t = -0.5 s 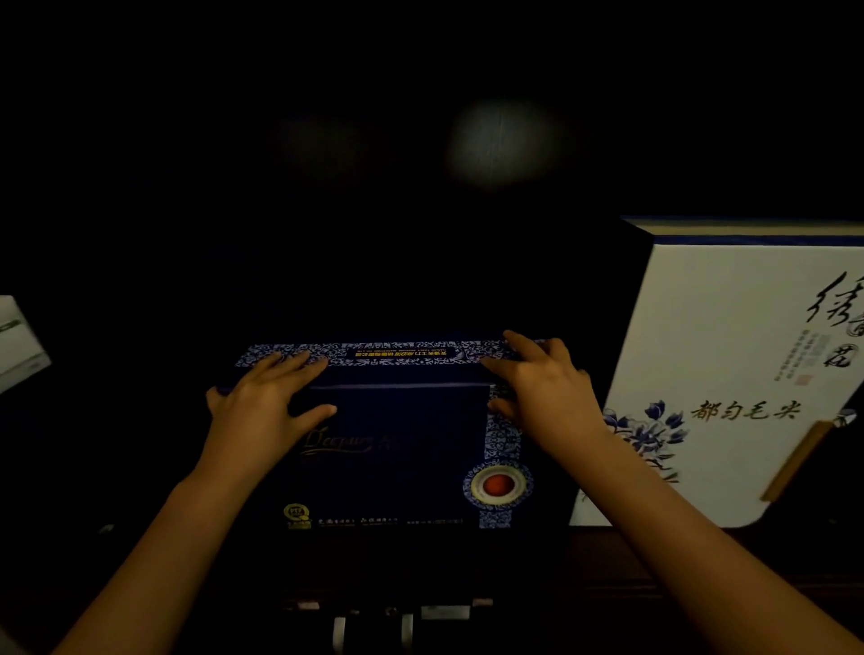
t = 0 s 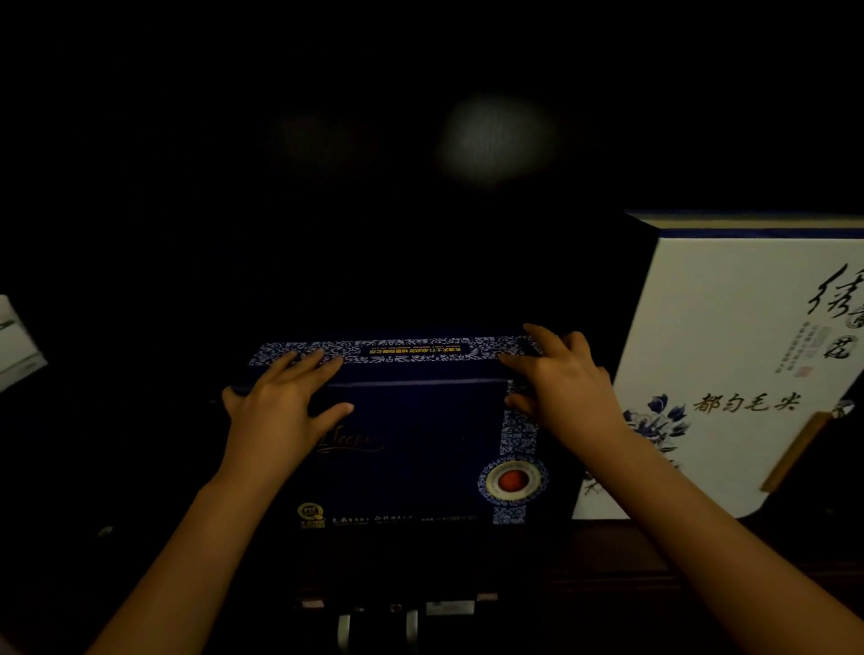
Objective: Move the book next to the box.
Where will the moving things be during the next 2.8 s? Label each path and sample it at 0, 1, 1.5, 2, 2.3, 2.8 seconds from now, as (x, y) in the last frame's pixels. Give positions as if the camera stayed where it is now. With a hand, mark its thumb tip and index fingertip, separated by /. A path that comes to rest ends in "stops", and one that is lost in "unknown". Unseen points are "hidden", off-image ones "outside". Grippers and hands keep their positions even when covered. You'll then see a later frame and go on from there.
white and blue book-shaped tea box: (753, 371) (753, 371) (756, 378) (737, 376) (737, 377) (740, 384)
left hand: (346, 406)/(333, 352) (654, 302)/(597, 226) (662, 302)/(620, 244) (642, 300)/(608, 246) (642, 301)/(608, 246) (639, 308)/(597, 258)
right hand: (508, 394)/(502, 345) outside (826, 346)/(848, 304) (805, 344)/(829, 301) stops

